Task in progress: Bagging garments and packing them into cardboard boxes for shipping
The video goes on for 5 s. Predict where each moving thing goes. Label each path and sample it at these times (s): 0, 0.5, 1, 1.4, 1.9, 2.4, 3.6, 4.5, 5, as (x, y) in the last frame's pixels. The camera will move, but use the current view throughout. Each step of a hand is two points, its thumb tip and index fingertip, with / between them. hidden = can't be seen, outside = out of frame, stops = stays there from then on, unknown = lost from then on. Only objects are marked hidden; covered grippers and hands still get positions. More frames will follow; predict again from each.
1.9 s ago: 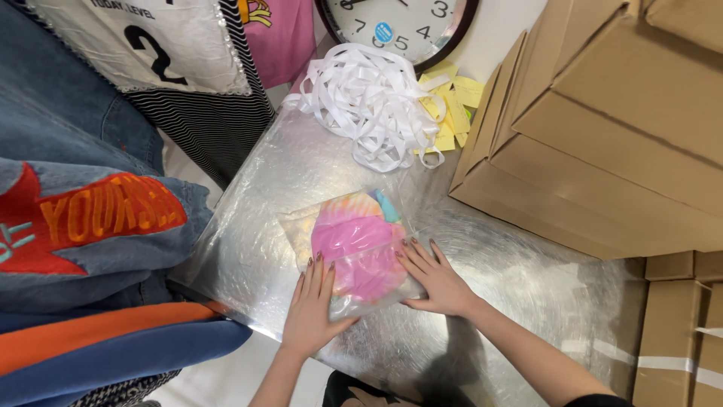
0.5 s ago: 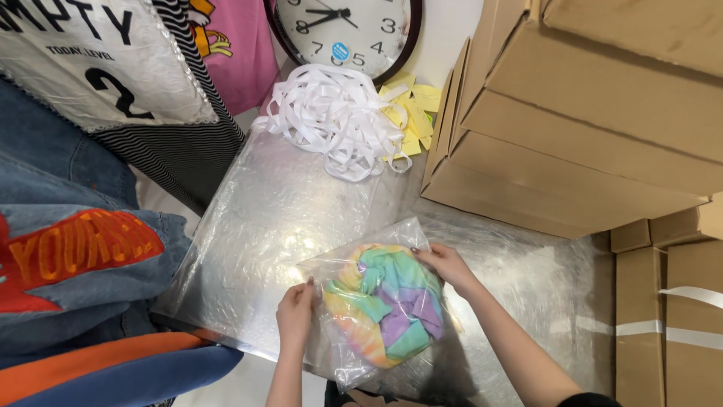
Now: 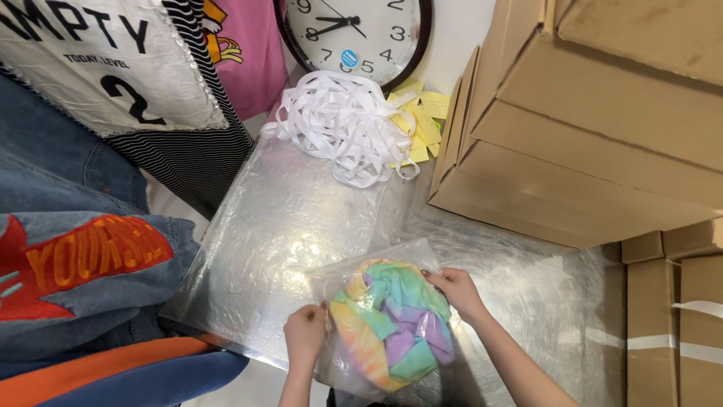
tie-dye garment in clear plastic bag: (390, 322) (295, 254) (280, 252) (260, 245) (278, 227) stops
brown cardboard mailer box: (695, 239) (695, 239) (695, 239) (695, 239) (695, 239) (695, 239) outside outside outside
left hand: (319, 309)/(318, 329) (231, 206)/(220, 206) (297, 236)/(274, 214) (353, 229)/(327, 195) (579, 311)/(564, 285) outside outside/(688, 218) outside outside
right hand: (424, 272)/(441, 288) (338, 242)/(341, 246) (315, 260)/(319, 227) (386, 253)/(391, 230) (646, 344)/(661, 326) outside outside outside unknown

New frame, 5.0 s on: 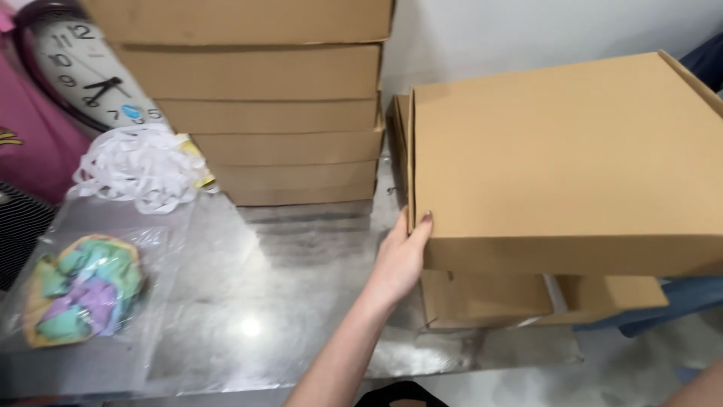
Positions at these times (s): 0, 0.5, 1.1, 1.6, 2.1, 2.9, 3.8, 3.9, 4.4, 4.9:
brown cardboard mailer box: (565, 164) (402, 353) (237, 322) (263, 271) (257, 270) (235, 286) (256, 232) (253, 229) (259, 228) (259, 234)
left hand: (434, 207)/(412, 203) outside/(212, 371) (96, 399)/(127, 371) (151, 325)/(161, 319) (153, 331)/(160, 332) (88, 326)/(81, 385) (136, 200)/(144, 206) (136, 194)/(143, 204) (142, 178)/(148, 180) (141, 183)/(135, 175)

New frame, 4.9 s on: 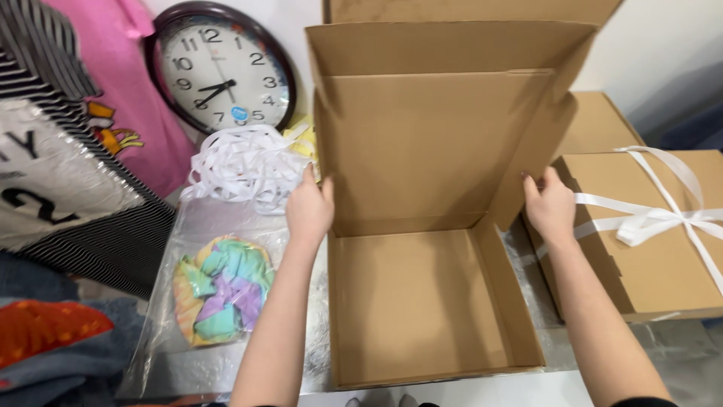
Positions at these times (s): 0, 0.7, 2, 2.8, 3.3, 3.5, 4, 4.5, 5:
tie-dye garment in clear plastic bag: (223, 292) (223, 294) (273, 315) (409, 284) (417, 283) (427, 295) (427, 295) (427, 295) hidden
brown cardboard mailer box: (418, 230) (411, 227) (411, 227) (411, 227) (411, 227) (411, 227) (412, 231) (429, 275) (430, 278)
left hand: (327, 181)/(311, 173) (208, 346)/(207, 359) (250, 361)/(246, 362) (391, 287)/(364, 269) (406, 279)/(381, 250) (368, 214)/(315, 192) (322, 193)/(321, 204) (326, 302)/(324, 310) (344, 338)/(311, 288)
right hand: (525, 178)/(537, 182) (218, 254)/(225, 231) (318, 266)/(340, 275) (449, 282)/(467, 266) (464, 271)/(474, 249) (535, 209)/(584, 190) (533, 173)/(533, 187) (528, 262)/(544, 286) (548, 309)/(580, 283)

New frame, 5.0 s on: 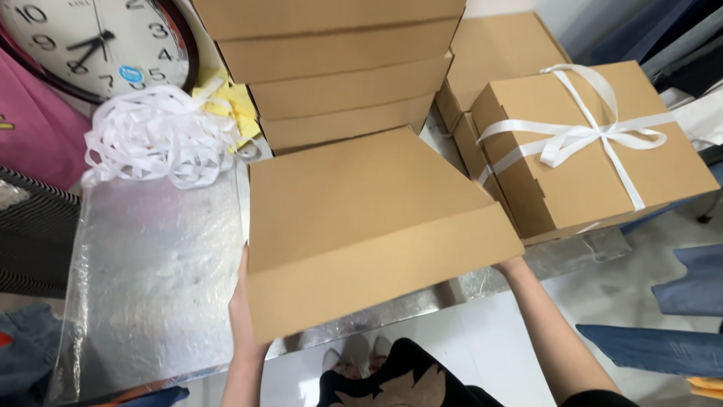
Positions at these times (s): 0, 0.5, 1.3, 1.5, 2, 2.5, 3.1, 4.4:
brown cardboard mailer box: (367, 226) (361, 234) (361, 219) (369, 227) (354, 184) (348, 180) (351, 181) (342, 172)
left hand: (279, 300)/(238, 257) (276, 355)/(289, 303) (238, 315)/(250, 268) (194, 258)/(211, 218) (180, 182)/(189, 206) (182, 171)/(194, 200) (180, 168)/(197, 204) (215, 149)/(191, 148)
right hand: (478, 237)/(506, 207) (498, 285)/(469, 246) (517, 242)/(484, 209) (543, 173)/(497, 157) (523, 115)/(489, 103) (512, 102)/(493, 100) (515, 109)/(509, 117) (459, 131)/(456, 104)

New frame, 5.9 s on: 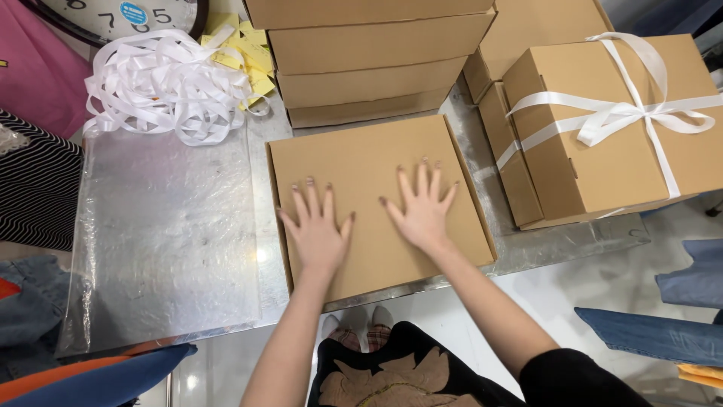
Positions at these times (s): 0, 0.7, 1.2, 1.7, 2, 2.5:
brown cardboard mailer box: (378, 206) (378, 220) (436, 216) outside outside hidden
left hand: (351, 216)/(328, 189) (303, 268)/(281, 245) (307, 288)/(270, 233) unknown
right hand: (384, 203)/(400, 172) (466, 240)/(467, 222) (607, 269)/(590, 225) outside outside unknown

